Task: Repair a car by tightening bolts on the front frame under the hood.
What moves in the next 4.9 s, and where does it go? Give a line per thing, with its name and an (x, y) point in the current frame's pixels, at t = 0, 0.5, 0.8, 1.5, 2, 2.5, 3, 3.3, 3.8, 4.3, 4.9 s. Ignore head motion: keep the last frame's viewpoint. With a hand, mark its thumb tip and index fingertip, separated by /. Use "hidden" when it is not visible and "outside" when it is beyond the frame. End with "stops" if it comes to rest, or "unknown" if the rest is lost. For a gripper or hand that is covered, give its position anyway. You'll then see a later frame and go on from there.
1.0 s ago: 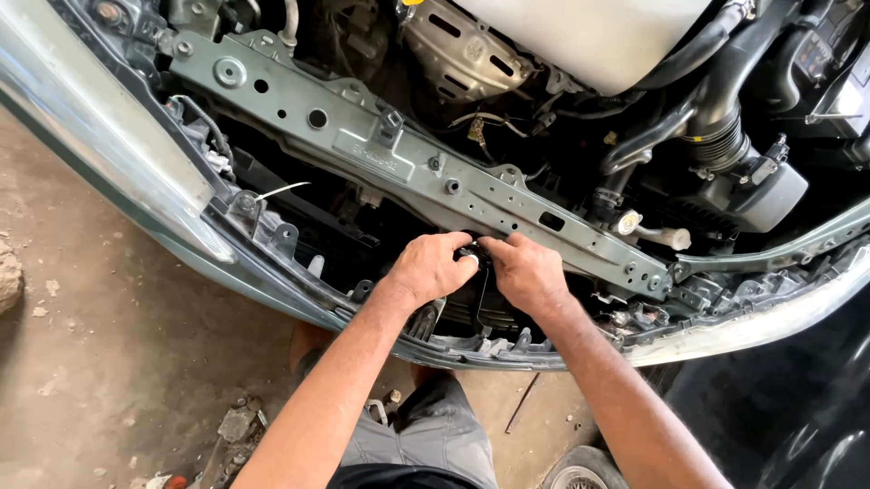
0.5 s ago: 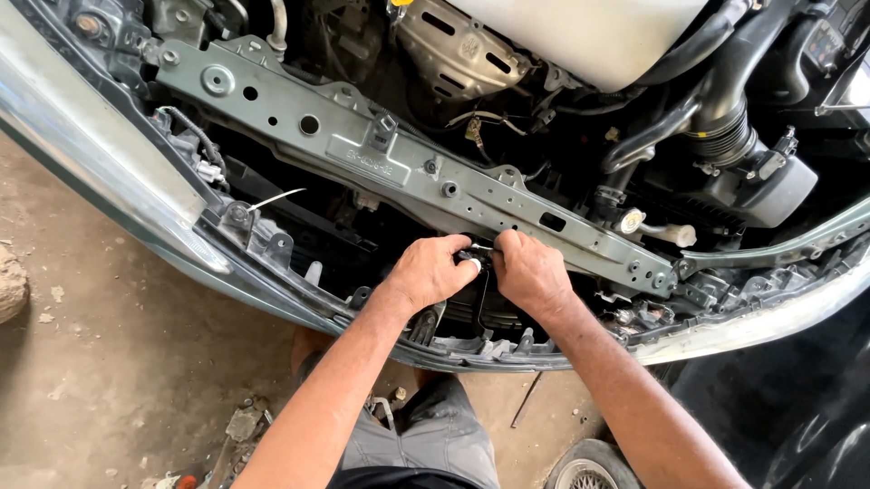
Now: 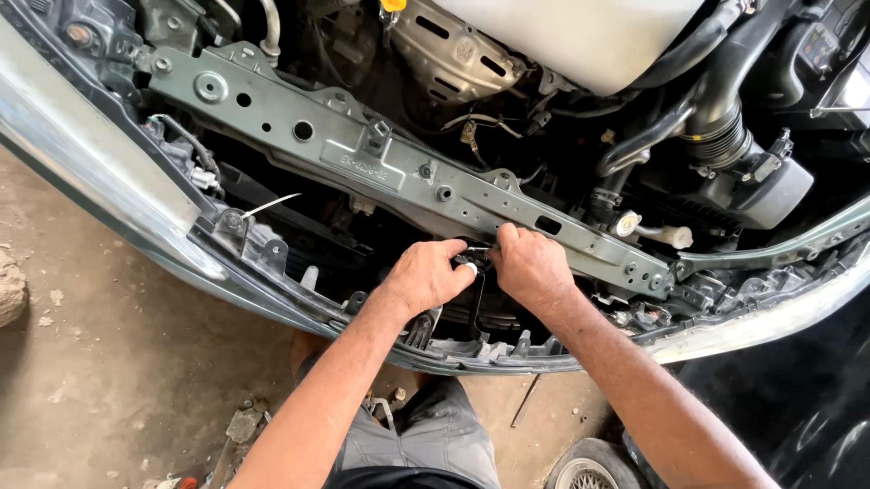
left hand: (469, 269)/(463, 250) (467, 268)/(461, 255) (467, 268)/(460, 262) (473, 273)/(460, 268) (477, 275)/(464, 267) (458, 245)/(453, 229) (466, 211)/(488, 166) (457, 215)/(488, 163) (459, 209)/(488, 162) (453, 209)/(488, 160) (463, 205)/(486, 160)
right hand: (491, 253)/(508, 243) (493, 258)/(506, 250) (503, 257)/(501, 250) (494, 261)/(489, 247) (492, 261)/(489, 251) (498, 261)/(491, 252) (493, 257)/(488, 250) (496, 257)/(490, 251) (485, 243)/(505, 240) (488, 243)/(503, 251) (487, 249)/(501, 249)

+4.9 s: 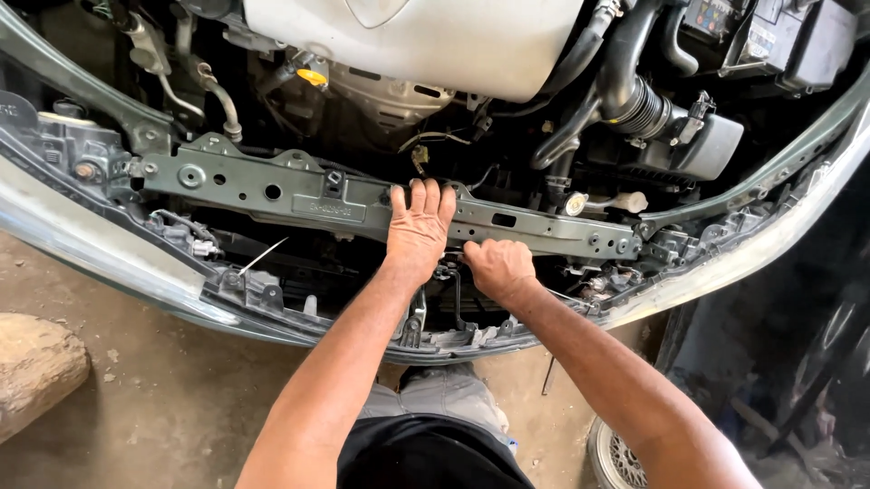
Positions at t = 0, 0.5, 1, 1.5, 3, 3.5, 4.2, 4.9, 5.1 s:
small metal wrench: (458, 251) (459, 251) (459, 251) (453, 251) (452, 252) (454, 252) (450, 297) (453, 309) (455, 317)
left hand: (434, 226)/(445, 185) (428, 226)/(444, 182) (429, 224)/(447, 182) (428, 265)/(436, 246) (424, 265)/(438, 253) (437, 265)/(440, 254) (429, 296)/(424, 295) (430, 307)/(430, 302) (435, 306)/(435, 305)
right hand: (463, 261)/(476, 258) (460, 258)/(478, 260) (462, 255)/(478, 262) (461, 253)/(476, 257) (462, 254)/(478, 246) (463, 253)/(477, 246) (457, 303)/(472, 296) (458, 314)/(463, 297) (462, 326)/(463, 318)

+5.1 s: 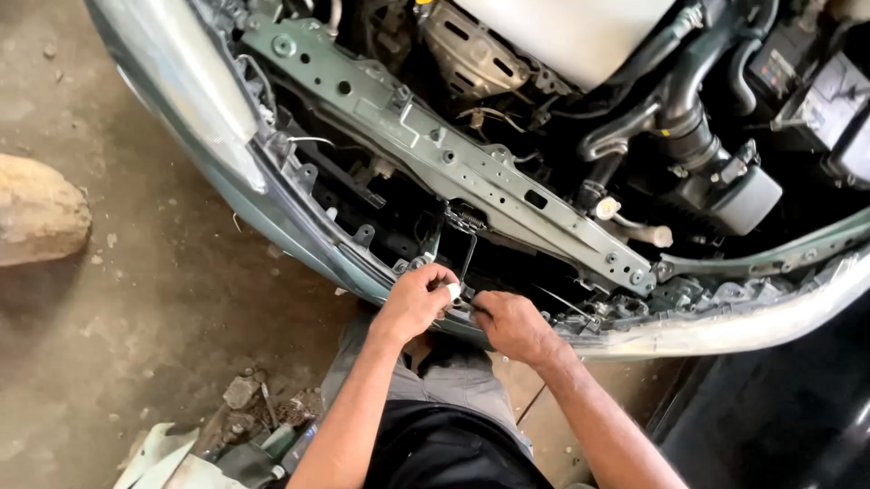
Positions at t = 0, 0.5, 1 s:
small metal wrench: (472, 306) (478, 290) (488, 284)
left hand: (456, 289)/(456, 288) (469, 292)/(466, 303) (475, 286)/(481, 300)
right hand: (476, 318)/(478, 310) (469, 305)/(473, 278) (482, 298)/(482, 288)

